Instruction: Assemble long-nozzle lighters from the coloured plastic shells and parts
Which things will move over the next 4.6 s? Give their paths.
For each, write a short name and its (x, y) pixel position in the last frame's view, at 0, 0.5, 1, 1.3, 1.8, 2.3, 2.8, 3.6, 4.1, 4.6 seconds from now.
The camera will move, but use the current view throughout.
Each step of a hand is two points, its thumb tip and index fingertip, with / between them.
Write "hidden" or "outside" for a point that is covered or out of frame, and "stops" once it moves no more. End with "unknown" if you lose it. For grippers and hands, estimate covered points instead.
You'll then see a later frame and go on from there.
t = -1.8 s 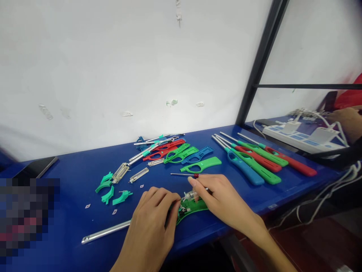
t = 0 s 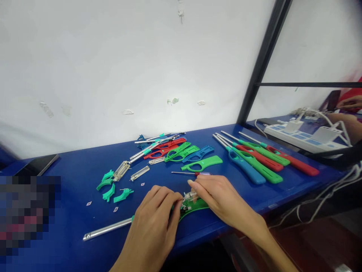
left hand: (178, 200)/(185, 203) (179, 201)/(185, 205) (176, 198)/(183, 199) (175, 199)/(183, 203) (175, 199)/(183, 203) (176, 201)/(184, 203) (177, 203)/(186, 205) (165, 196)/(178, 186) (169, 208)/(178, 201) (174, 213)/(190, 202)
right hand: (189, 184)/(199, 199) (188, 184)/(198, 201) (190, 180)/(199, 200) (189, 182)/(197, 200) (189, 184)/(198, 202) (189, 183)/(198, 201) (188, 185)/(199, 202) (190, 194)/(192, 195) (195, 196)/(192, 198) (194, 199)/(189, 197)

